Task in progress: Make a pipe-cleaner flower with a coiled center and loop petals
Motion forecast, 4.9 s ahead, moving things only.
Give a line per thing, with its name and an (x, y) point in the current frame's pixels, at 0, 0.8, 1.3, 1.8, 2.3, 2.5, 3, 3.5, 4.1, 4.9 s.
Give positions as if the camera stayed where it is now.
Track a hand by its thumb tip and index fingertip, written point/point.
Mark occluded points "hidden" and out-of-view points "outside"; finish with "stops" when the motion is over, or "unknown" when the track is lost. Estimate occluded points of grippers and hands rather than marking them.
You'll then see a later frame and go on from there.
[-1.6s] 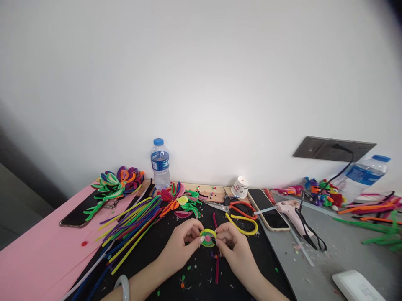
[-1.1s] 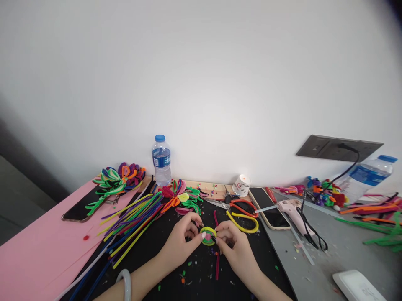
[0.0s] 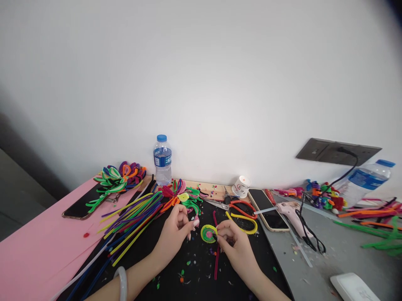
left hand: (196, 219)/(187, 218) (203, 234)/(205, 230) stops

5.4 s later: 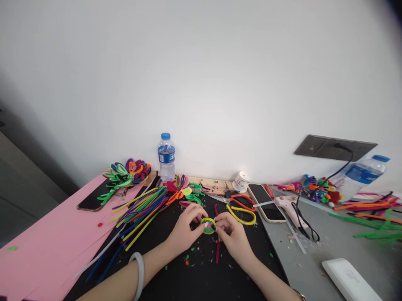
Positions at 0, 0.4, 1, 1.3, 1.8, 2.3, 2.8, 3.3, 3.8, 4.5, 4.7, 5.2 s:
coiled pink, green and yellow pipe-cleaner disc: (209, 226) (208, 227) (209, 225) (209, 226) (209, 225) (210, 224) (204, 215) stops
pink hot glue gun: (286, 205) (286, 205) (286, 205) (286, 205) (286, 205) (286, 205) (286, 205) (286, 205) (271, 209) (239, 217) stops
left hand: (208, 223)/(209, 220) (206, 223)/(208, 221) (206, 224)/(209, 218) (206, 225)/(210, 221) (206, 225)/(210, 216) (210, 226)/(210, 214) (204, 214)/(204, 209) stops
right hand: (214, 225)/(216, 223) (215, 227)/(214, 222) (216, 225)/(215, 222) (216, 226)/(214, 222) (216, 225)/(215, 221) (217, 224)/(218, 218) (237, 206)/(237, 214) (277, 207)/(276, 195) unknown

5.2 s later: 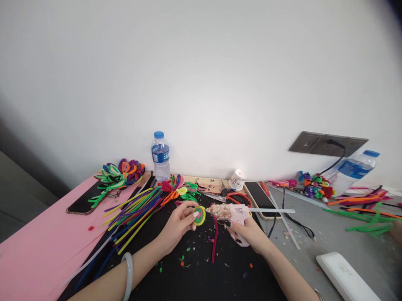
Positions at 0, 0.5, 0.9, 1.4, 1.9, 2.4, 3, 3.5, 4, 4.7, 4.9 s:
pink hot glue gun: (233, 214) (233, 215) (231, 218) (232, 215) (232, 213) (231, 214) (227, 218) (228, 219) (231, 215) (228, 218) (227, 220)
right hand: (226, 220)/(229, 225) (226, 222)/(228, 223) (225, 227)/(223, 220) (226, 223)/(230, 227) (226, 221)/(229, 221) (225, 223)/(227, 221) (223, 228)/(226, 224) (223, 227)/(228, 226) (225, 222)/(231, 223) (224, 228)/(228, 225) (222, 230)/(224, 224)

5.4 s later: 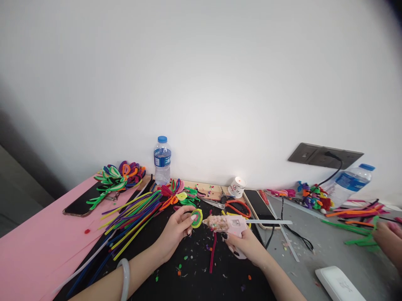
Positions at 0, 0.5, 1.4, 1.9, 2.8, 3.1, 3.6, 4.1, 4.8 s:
right hand: (223, 236)/(225, 234) (223, 234)/(230, 235) (221, 236)/(218, 227) (224, 232)/(230, 237) (224, 230)/(230, 234) (225, 231)/(232, 237) (223, 236)/(226, 235) (222, 237)/(216, 226) (222, 238)/(215, 227)

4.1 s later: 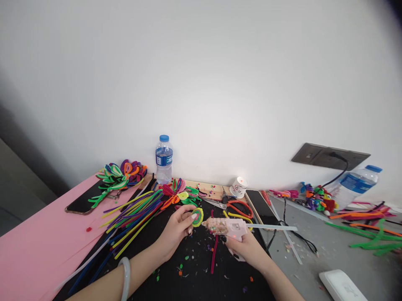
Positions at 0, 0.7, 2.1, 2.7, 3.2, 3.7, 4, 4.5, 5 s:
coiled pink, green and yellow pipe-cleaner disc: (197, 217) (197, 217) (199, 222) (198, 221) (198, 222) (199, 227) (195, 220) (193, 215) (200, 233)
pink hot glue gun: (230, 227) (229, 228) (233, 223) (257, 204) (290, 208) (287, 211) stops
magenta pipe cleaner: (217, 241) (217, 241) (217, 241) (217, 241) (217, 241) (217, 241) (217, 241) (218, 238) (198, 244)
left hand: (197, 214)/(197, 210) (197, 214)/(197, 210) (200, 218)/(200, 214) (198, 219)/(199, 213) (197, 219)/(198, 213) (199, 222)/(199, 217) (195, 216)/(194, 212) (193, 212)/(191, 209) (201, 228)/(201, 222)
right hand: (222, 238)/(217, 226) (223, 239)/(216, 227) (225, 233)/(225, 229) (253, 209)/(252, 207) (287, 212)/(294, 213) unknown

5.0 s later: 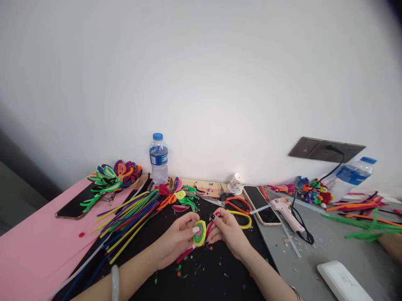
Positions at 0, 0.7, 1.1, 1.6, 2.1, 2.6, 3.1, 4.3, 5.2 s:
coiled pink, green and yellow pipe-cleaner disc: (199, 232) (196, 232) (196, 235) (194, 233) (191, 230) (190, 231) (192, 233) (195, 219) (196, 219)
magenta pipe cleaner: (197, 244) (193, 242) (183, 253) (183, 254) (183, 250) (184, 252) (183, 254) (224, 225) (260, 191)
left hand: (200, 228)/(200, 221) (196, 228)/(199, 219) (197, 231)/(201, 221) (194, 229)/(199, 220) (191, 226)/(196, 218) (191, 227)/(196, 218) (193, 228)/(198, 219) (195, 216)/(190, 210) (193, 219)/(192, 212)
right hand: (212, 214)/(215, 219) (212, 217)/(214, 227) (209, 224)/(209, 230) (211, 220)/(214, 230) (210, 217)/(213, 228) (212, 216)/(214, 226) (200, 231)/(200, 232) (220, 210)/(223, 216) (257, 193)/(257, 197)

